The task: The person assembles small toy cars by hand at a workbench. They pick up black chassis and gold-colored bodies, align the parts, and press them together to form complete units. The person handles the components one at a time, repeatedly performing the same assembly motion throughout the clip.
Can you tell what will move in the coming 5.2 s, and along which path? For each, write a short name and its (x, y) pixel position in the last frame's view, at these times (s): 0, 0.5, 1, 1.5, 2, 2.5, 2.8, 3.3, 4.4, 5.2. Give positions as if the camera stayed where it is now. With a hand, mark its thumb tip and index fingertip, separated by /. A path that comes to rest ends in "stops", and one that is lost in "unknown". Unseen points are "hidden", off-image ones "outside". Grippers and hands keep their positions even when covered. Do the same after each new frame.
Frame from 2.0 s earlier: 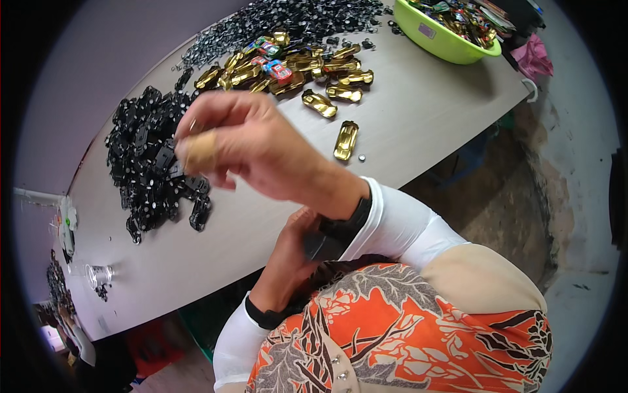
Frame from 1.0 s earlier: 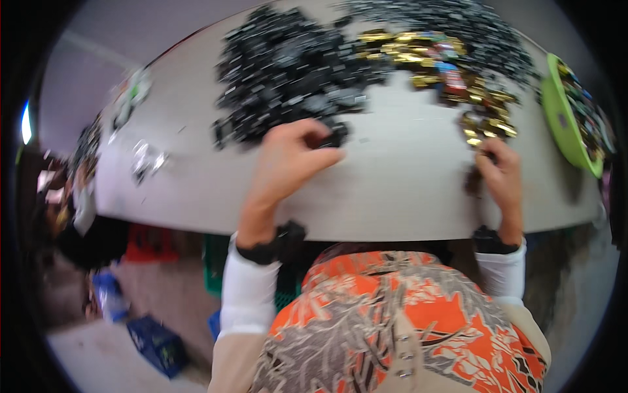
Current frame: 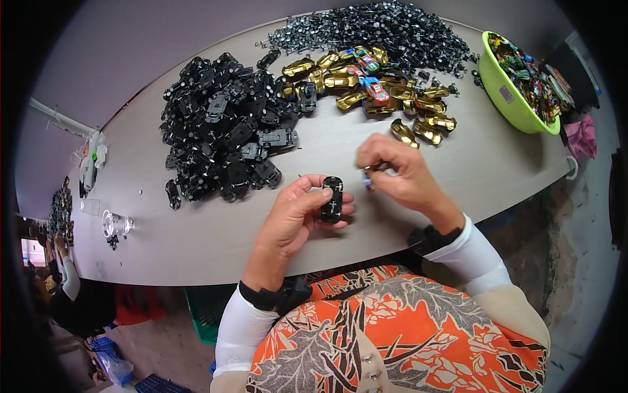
black toy car chassis: (332, 199) (329, 190) (314, 196) (320, 193) (329, 195) (346, 209) (333, 184) (342, 197) (332, 190) (334, 206)
gold car body with multicolor print: (373, 176) (346, 169) (359, 180) (354, 194) (358, 191) (349, 186) (363, 182) (355, 191) (351, 185) (341, 198)
left hand: (329, 192)/(332, 183) (339, 189)/(336, 169) (314, 188)/(319, 172) (337, 183)/(333, 171) (342, 182)/(340, 175) (349, 179)/(357, 173) (330, 181)/(339, 164) (342, 203)/(340, 172) (343, 201)/(332, 170) (340, 210)/(335, 175)
right hand: (372, 176)/(371, 172) (360, 194)/(364, 198) (371, 168)/(367, 160) (353, 187)/(351, 177) (377, 186)/(381, 175) (356, 193)/(361, 178) (361, 183)/(364, 161) (354, 199)/(353, 183) (350, 194)/(356, 171) (350, 212)/(339, 189)

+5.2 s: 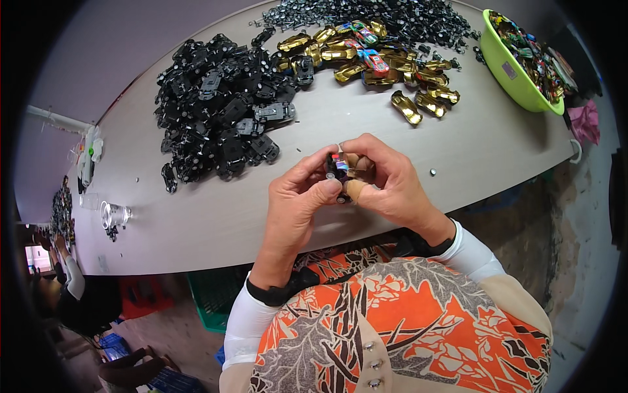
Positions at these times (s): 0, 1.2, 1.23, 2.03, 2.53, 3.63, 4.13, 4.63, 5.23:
black toy car chassis: (335, 177) (334, 197) (334, 198) (325, 187) (329, 202) (233, 282) hidden hidden hidden
gold car body with multicolor print: (341, 169) (342, 188) (342, 189) (335, 191) (330, 192) hidden hidden hidden hidden
black toy car chassis: hidden hidden hidden (231, 151) (231, 151) (231, 151) (235, 150) (271, 182) (264, 196)
gold car body with red and white print: (406, 108) (406, 108) (406, 108) (406, 108) (406, 108) (400, 101) (369, 153) (374, 147) (369, 157)
small metal hand tool: hidden (358, 192) (358, 192) (365, 178) (355, 189) (394, 132) (393, 133) (393, 134) hidden
left hand: (341, 183)/(334, 147) (350, 208)/(347, 194) (350, 208)/(347, 194) (324, 190)/(322, 169) (339, 208)/(342, 198) (242, 287)/(239, 274) (239, 154)/(226, 150) (259, 190)/(260, 184) (272, 197)/(258, 169)
right hand: (352, 184)/(340, 159) (362, 192)/(360, 190) (361, 192)/(359, 191) (365, 178)/(357, 175) (357, 197)/(358, 194) (397, 135)/(382, 123) (379, 152)/(375, 142) (390, 137)/(387, 132) (384, 152)/(386, 153)

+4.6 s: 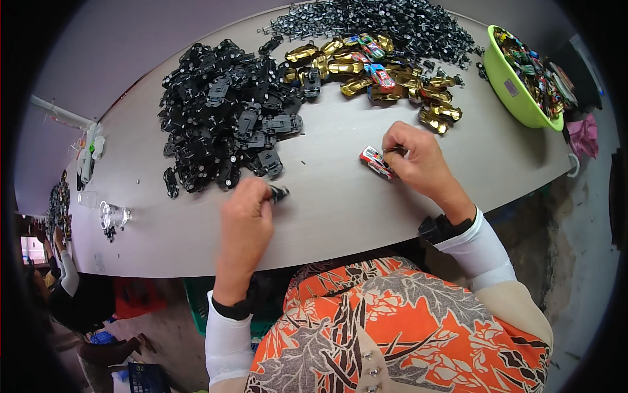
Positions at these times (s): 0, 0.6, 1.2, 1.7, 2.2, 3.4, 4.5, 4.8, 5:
black toy car chassis: (276, 194) (268, 207) (298, 205) (316, 208) (313, 206) (330, 217) (327, 228) (325, 232) (320, 225)
gold car body with red and white print: (377, 162) (366, 173) (344, 183) (323, 204) (329, 198) (340, 217) hidden hidden hidden
small metal hand tool: (395, 150) hidden hidden hidden hidden hidden (357, 222) (355, 229) (355, 214)
left hand: (262, 200)/(263, 195) (275, 208)/(261, 179) (297, 202)/(296, 179) (311, 205)/(312, 179) (312, 209)/(311, 179) (334, 230)/(334, 201) (343, 228)/(342, 214) (340, 231)/(341, 215) (336, 226)/(335, 212)
right hand: (393, 153)/(390, 148) (386, 167)/(388, 169) (361, 185)/(357, 177) (336, 210)/(331, 194) (336, 213)/(333, 188) (352, 215)/(356, 209) (360, 226)/(354, 214) (355, 228)/(351, 222) (362, 219)/(357, 215)

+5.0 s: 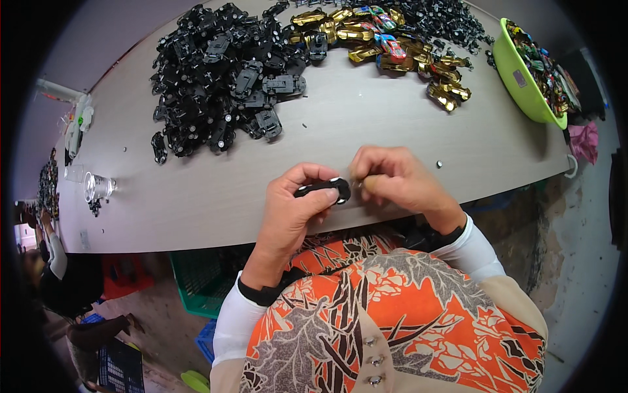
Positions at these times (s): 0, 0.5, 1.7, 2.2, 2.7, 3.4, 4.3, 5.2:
black toy car chassis: (323, 192) (329, 190) (329, 187) (334, 206) (235, 277) hidden hidden hidden
gold car body with red and white print: hidden (341, 178) (325, 173) hidden hidden hidden hidden hidden
black and gray toy car chassis: (268, 124) (268, 124) (268, 124) (268, 124) (268, 124) (255, 107) (302, 169) (333, 169)
gold car body with purple multicolor print: (441, 97) (441, 97) (441, 97) (441, 97) (441, 97) (377, 138) (381, 154) (352, 155)
small metal hand tool: (358, 184) hidden (364, 168) hidden hidden hidden hidden hidden
left hand: (338, 195)/(337, 179) (343, 193)/(342, 179) (331, 185)/(336, 174) (339, 211)/(344, 203) (243, 283)/(243, 269) (274, 128)/(263, 117) (297, 170)/(297, 156) (324, 171)/(318, 155)
right hand: (365, 189)/(361, 184) (363, 184)/(354, 175) (366, 174)/(360, 173) (350, 206)/(346, 199) (421, 117)/(401, 104) (387, 124)/(385, 116) (395, 155)/(388, 148) (356, 169)/(353, 148)

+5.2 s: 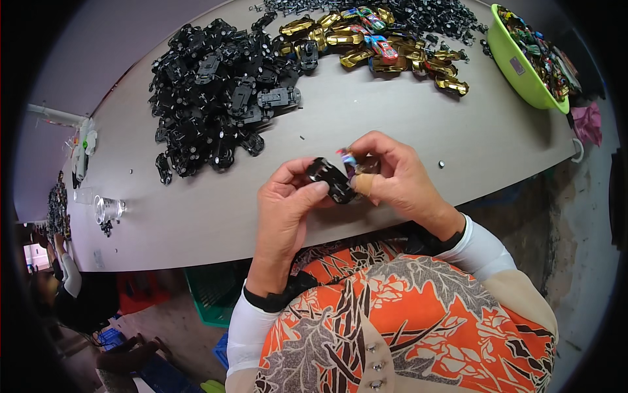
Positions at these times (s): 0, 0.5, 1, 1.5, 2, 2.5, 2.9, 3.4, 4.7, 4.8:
black and gray toy car chassis: (331, 181) (327, 185) (329, 185) (331, 192) (334, 186) (340, 200) (347, 197) (355, 199) (341, 213) (340, 214)
gold car body with purple multicolor print: (349, 165) (350, 173) (339, 183) (344, 185) (342, 186) (341, 186) (349, 193) hidden hidden hidden
small metal hand tool: hidden hidden hidden hidden hidden (354, 192) (359, 198) (372, 191) hidden hidden
left hand: (324, 183)/(317, 167) (326, 188)/(316, 178) (342, 198)/(333, 169) (343, 202)/(333, 174) (344, 198)/(343, 172) (335, 191)/(342, 175) (343, 202)/(345, 178) (352, 212)/(351, 192) (356, 215)/(353, 201) (357, 217)/(355, 204)
right hand: (355, 179)/(350, 158) (355, 186)/(354, 163) (350, 199)/(341, 174) (351, 205)/(339, 178) (351, 204)/(340, 182) (350, 202)/(345, 186) (353, 209)/(356, 195) (361, 204)/(373, 201) (369, 208)/(370, 203) (367, 211)/(368, 204)

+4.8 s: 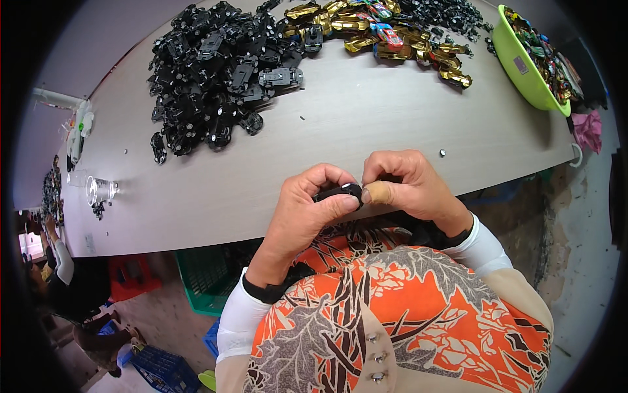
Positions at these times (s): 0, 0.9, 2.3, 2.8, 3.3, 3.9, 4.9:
black and gray toy car chassis: (339, 195) (339, 194) (306, 235) hidden hidden hidden hidden
black and gray toy car chassis: (281, 78) (281, 78) (281, 78) (281, 78) (283, 79) (308, 126) (324, 170)
gold car body with blue and red print: (388, 35) (388, 35) (388, 35) (386, 29) (359, 104) (358, 112) (354, 162)
small metal hand tool: hidden (358, 196) (337, 219) hidden hidden hidden hidden
left hand: (355, 200)/(353, 186) (350, 200)/(346, 186) (308, 245)/(309, 227) (227, 251)/(219, 232) (270, 94)/(274, 80) (306, 122)/(304, 112) (318, 179)/(315, 143)
right hand: (367, 193)/(367, 187) (360, 196)/(358, 189) (345, 211)/(332, 205) (396, 36)/(397, 29) (382, 110)/(377, 100) (369, 120)/(369, 106) (357, 183)/(353, 139)

